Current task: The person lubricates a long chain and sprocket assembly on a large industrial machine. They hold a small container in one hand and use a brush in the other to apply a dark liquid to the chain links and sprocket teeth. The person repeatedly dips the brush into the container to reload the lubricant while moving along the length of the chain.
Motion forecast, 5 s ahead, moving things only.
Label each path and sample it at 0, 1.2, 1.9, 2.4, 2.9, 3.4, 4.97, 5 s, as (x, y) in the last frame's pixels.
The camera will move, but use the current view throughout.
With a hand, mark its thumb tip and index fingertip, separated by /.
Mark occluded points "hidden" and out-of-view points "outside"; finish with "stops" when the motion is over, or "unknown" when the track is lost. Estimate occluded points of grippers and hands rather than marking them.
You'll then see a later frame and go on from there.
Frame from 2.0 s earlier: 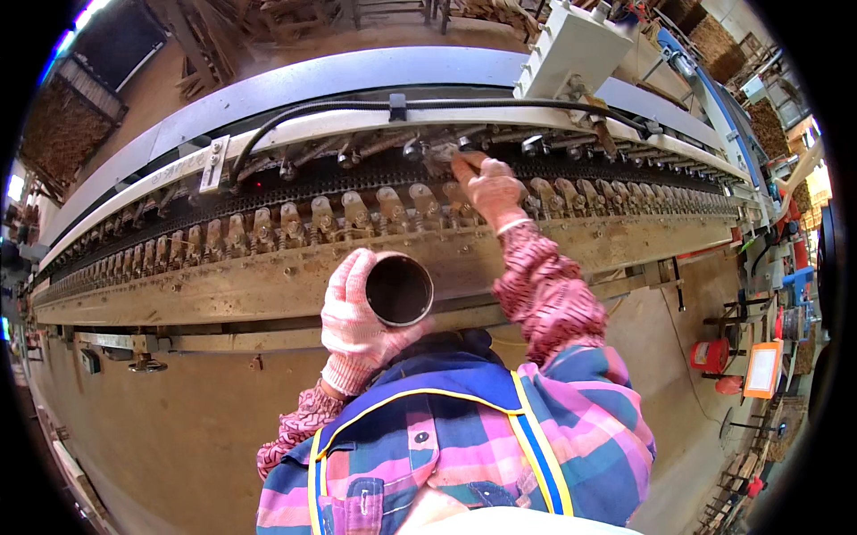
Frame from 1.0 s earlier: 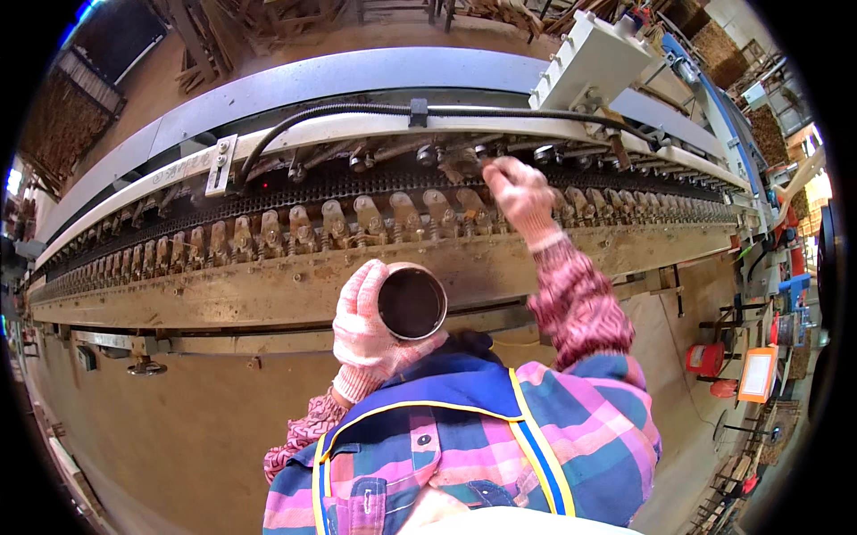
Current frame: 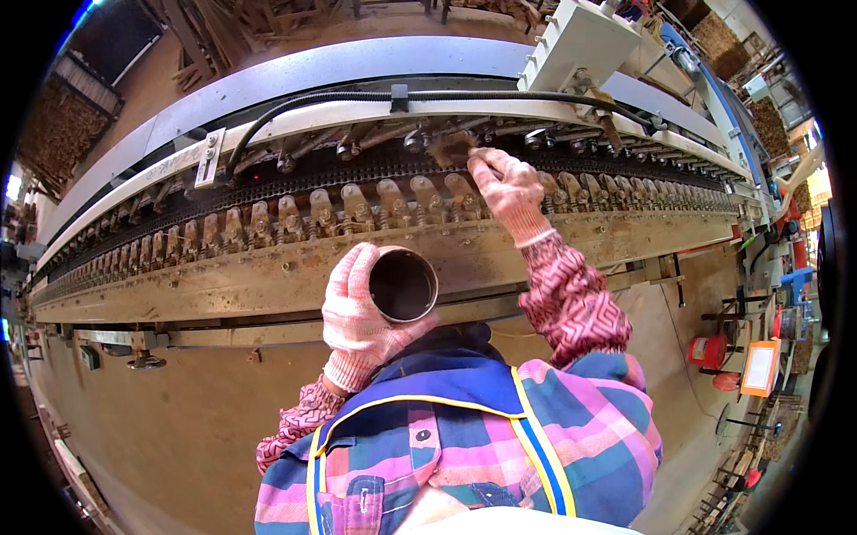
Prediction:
small brush with brown handle: (465, 155) (456, 151) (467, 149) (466, 160) (437, 270) (423, 272) (430, 273) (430, 268)
right hand: (476, 161)/(479, 153) (459, 159)/(466, 147) (467, 157)/(475, 154) (478, 156)/(482, 157) (456, 283)/(448, 269) (433, 258)/(430, 252) (465, 259)/(453, 251) (470, 255)/(458, 249)

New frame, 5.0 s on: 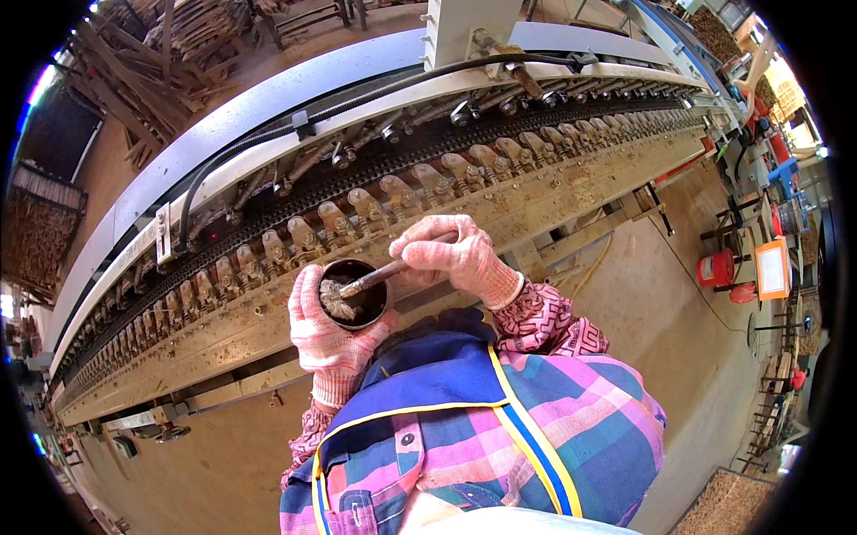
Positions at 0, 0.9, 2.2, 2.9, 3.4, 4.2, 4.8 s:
small brush with brown handle: (372, 278) (457, 129) (462, 120) (561, 119) (548, 110) (558, 106) (556, 111)
right hand: (405, 255)/(396, 252) (460, 137)/(464, 130) (468, 137)/(480, 138) (568, 125)/(571, 125) (553, 109)/(559, 109) (566, 107)/(572, 105) (571, 108)/(578, 104)

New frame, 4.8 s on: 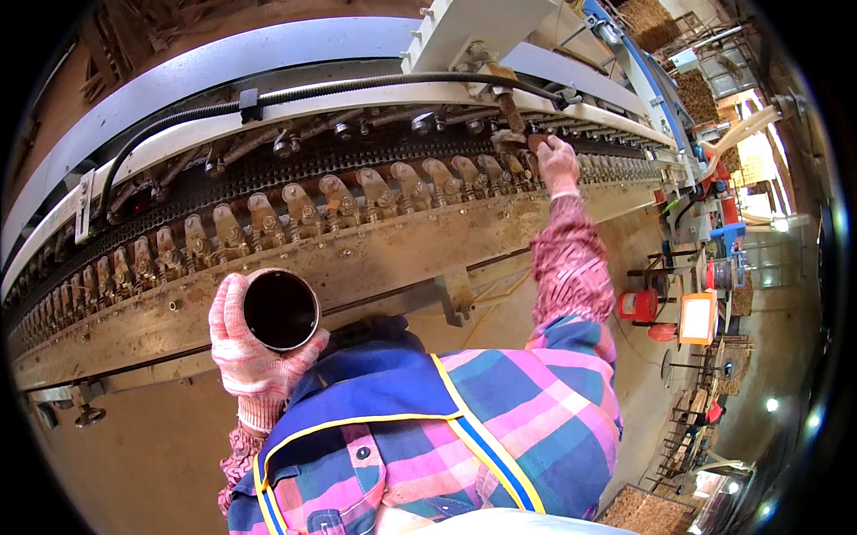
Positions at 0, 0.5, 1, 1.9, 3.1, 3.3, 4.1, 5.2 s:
small brush with brown handle: (524, 140) (523, 142) (532, 139) (530, 137) (475, 135) (488, 132) (477, 140) (565, 145)
right hand: (541, 141)/(548, 139) (531, 137)/(538, 140) (539, 141)/(544, 141) (532, 135)/(538, 136) (490, 140)/(495, 132) (491, 132)/(498, 132) (488, 139)/(494, 142) (571, 138)/(576, 144)

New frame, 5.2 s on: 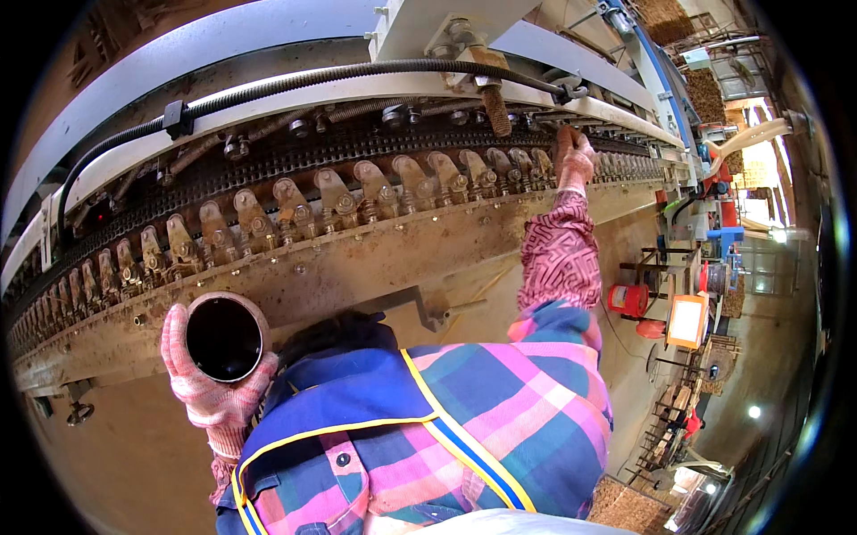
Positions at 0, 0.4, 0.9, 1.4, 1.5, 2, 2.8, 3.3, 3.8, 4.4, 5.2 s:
small round open container: (226, 337) (208, 343) (205, 344) (207, 334) stops
left hand: (261, 358)/(176, 308) (241, 365)/(162, 317) (235, 363)/(160, 317) (237, 357)/(160, 308) (236, 359)/(160, 311) (237, 360)/(160, 314) (235, 353)/(162, 304) (234, 357)/(161, 311) stops
right hand: (565, 126)/(570, 132) (547, 127)/(554, 130) (557, 124)/(563, 127) (558, 132)/(564, 136) (555, 130)/(559, 134) (549, 121)/(556, 126) (561, 134)/(566, 137) (560, 123)/(560, 128) (563, 126)/(564, 128) (561, 123)/(566, 127) (579, 124)/(575, 133)

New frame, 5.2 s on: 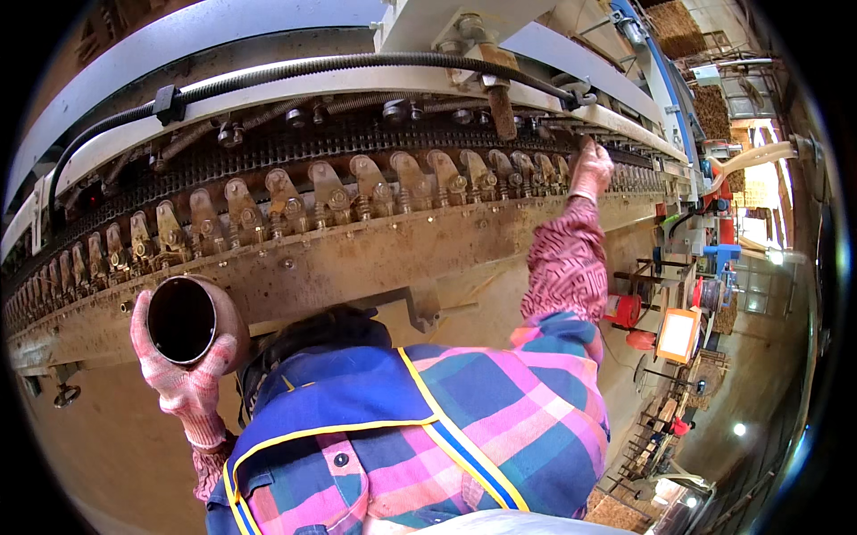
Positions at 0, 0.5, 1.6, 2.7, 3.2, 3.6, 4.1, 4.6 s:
small round open container: (191, 321) (194, 323) (172, 425) (105, 396) (89, 349) (85, 362) (87, 375) (86, 374)
small brush with brown handle: (578, 143) (479, 161) (185, 416) (116, 401) (96, 347) (108, 200) (105, 208) (113, 195)
left hand: (221, 345)/(147, 293) (227, 347)/(151, 294) (214, 433)/(135, 409) (140, 406)/(74, 379) (120, 365)/(64, 329) (115, 386)/(60, 341) (116, 394)/(61, 353) (116, 396)/(61, 353)
right hand: (589, 133)/(584, 142) (528, 159)/(517, 159) (185, 430)/(180, 409) (117, 397)/(117, 381) (109, 338)/(110, 326) (109, 215)/(117, 197) (101, 206)/(117, 188) (115, 198)/(130, 181)

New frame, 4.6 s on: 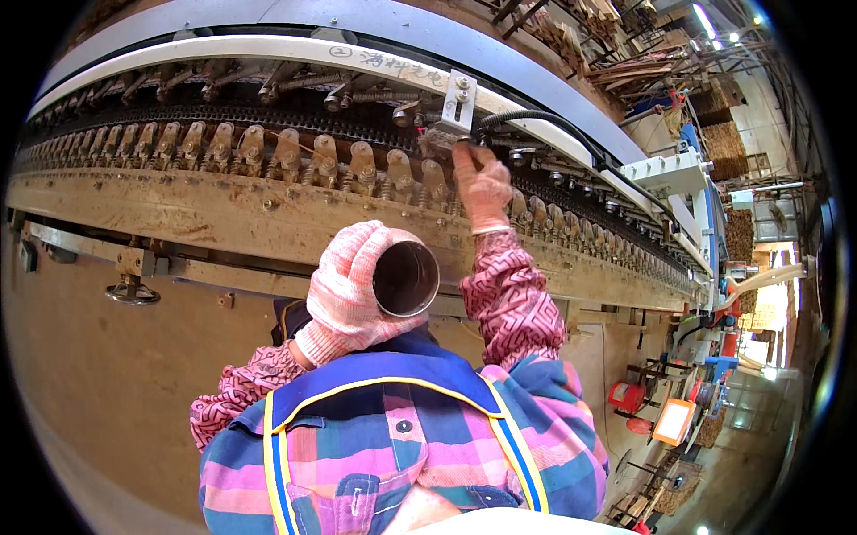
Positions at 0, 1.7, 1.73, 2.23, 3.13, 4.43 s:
small brush with brown handle: (449, 144) (472, 148) (471, 144) (454, 150) stops
right hand: (465, 151)/(476, 149) (487, 147)/(488, 153) (492, 148)/(491, 154) (470, 146)/(478, 146) (475, 147)/(490, 146) (483, 137)/(494, 147)

